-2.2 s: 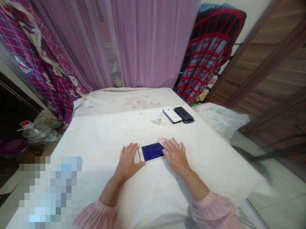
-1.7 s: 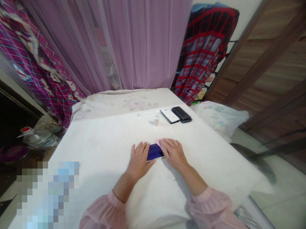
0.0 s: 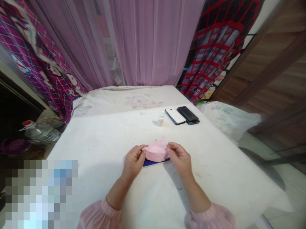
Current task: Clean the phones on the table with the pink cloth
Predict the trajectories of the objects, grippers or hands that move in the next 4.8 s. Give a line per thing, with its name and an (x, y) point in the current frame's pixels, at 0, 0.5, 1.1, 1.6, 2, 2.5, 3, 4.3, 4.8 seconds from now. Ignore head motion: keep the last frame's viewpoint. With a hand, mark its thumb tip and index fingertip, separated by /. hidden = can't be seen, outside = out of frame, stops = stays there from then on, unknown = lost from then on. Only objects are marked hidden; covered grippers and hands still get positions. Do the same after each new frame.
pink cloth: (156, 151) (155, 154) (160, 164) (173, 165) (187, 179) (164, 151) (164, 154) (160, 158) (160, 158)
left hand: (145, 152)/(148, 148) (141, 157)/(144, 152) (152, 166)/(153, 169) (149, 156)/(150, 155) (156, 162)/(157, 162) (145, 153)/(147, 151) (152, 163)/(146, 147) (151, 167)/(148, 148) (151, 166)/(148, 149)
right hand: (168, 149)/(168, 145) (170, 149)/(167, 144) (170, 154)/(165, 154) (180, 165)/(174, 166) (183, 158)/(175, 160) (164, 157)/(158, 155) (164, 157)/(163, 154) (164, 158)/(159, 155) (164, 157)/(159, 154)

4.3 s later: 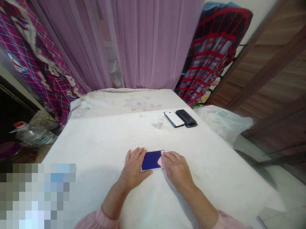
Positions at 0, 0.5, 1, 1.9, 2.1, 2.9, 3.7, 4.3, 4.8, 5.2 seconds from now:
pink cloth: (161, 161) (160, 161) (162, 159) (165, 164) (167, 166) (161, 152) (166, 172) (164, 168) (163, 169) (160, 170)
right hand: (165, 160)/(159, 157) (164, 160)/(159, 157) (166, 156)/(162, 153) (169, 163)/(165, 158) (168, 158)/(164, 157) (160, 159)/(156, 157) (163, 152)/(159, 153) (163, 150)/(159, 150) (161, 151)/(158, 152) (158, 155)/(155, 155)

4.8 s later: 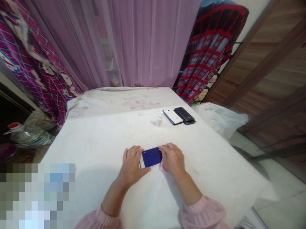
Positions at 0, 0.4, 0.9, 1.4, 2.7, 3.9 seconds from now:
pink cloth: (163, 166) (160, 167) (162, 174) (163, 174) (170, 170) (169, 161)
right hand: (161, 149)/(157, 149) (158, 152)/(154, 153) (161, 154)/(157, 153) (161, 155)/(156, 152) (168, 154)/(165, 155) (168, 148)/(165, 149)

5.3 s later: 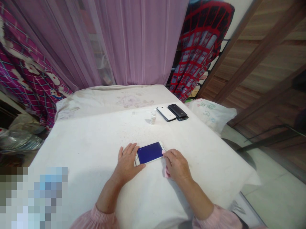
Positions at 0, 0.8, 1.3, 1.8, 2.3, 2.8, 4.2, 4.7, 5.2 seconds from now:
pink cloth: (167, 171) (169, 172) (169, 171) (170, 172) (168, 173) (166, 174) (157, 147) stops
left hand: (141, 163)/(140, 148) (141, 163)/(140, 148) (141, 163)/(139, 148) (142, 163)/(140, 148) (142, 163)/(140, 148) (142, 163)/(140, 148) (142, 152)/(138, 138) stops
right hand: (166, 155)/(162, 157) (168, 156)/(164, 157) (168, 157)/(164, 156) (168, 157)/(163, 157) (167, 157)/(162, 157) (164, 158)/(159, 158) (159, 135)/(156, 135) (158, 142)/(154, 138) (156, 137)/(155, 138)

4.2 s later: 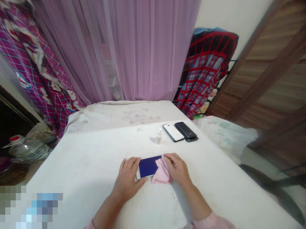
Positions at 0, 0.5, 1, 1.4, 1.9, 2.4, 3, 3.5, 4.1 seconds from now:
pink cloth: (162, 172) (162, 174) (160, 172) (160, 170) (158, 168) (148, 163) (148, 158) stops
left hand: (145, 177)/(141, 160) (144, 177)/(141, 160) (145, 177)/(142, 159) (148, 179)/(142, 159) (147, 178)/(143, 159) (143, 170)/(140, 155) (140, 167)/(138, 152) (141, 168)/(138, 153) (140, 169)/(136, 149)
right hand: (165, 158)/(162, 157) (163, 166)/(159, 161) (162, 160)/(160, 161) (162, 163)/(159, 160) (160, 161)/(155, 159) (147, 159)/(144, 158) (150, 154)/(147, 153) stops

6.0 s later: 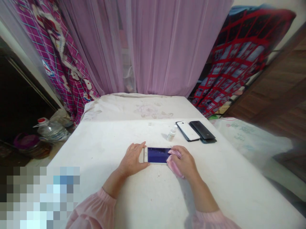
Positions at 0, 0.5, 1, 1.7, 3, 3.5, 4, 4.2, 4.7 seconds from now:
pink cloth: (174, 163) (176, 165) (167, 162) (156, 160) (161, 174) (159, 174) (161, 171) (160, 171) (164, 163)
left hand: (147, 163)/(147, 142) (147, 163)/(147, 142) (150, 158)/(151, 150) (153, 151)/(151, 153) (151, 173)/(153, 165) (153, 188)/(155, 178) (153, 167)/(152, 162) (152, 166)/(153, 165) (161, 167)/(161, 167)
right hand: (175, 155)/(172, 149) (175, 152)/(175, 152) (169, 151)/(169, 151) (161, 156)/(158, 153) (167, 168)/(164, 160) (172, 182)/(164, 181) (171, 168)/(166, 166) (171, 172)/(165, 170) (173, 161)/(167, 157)

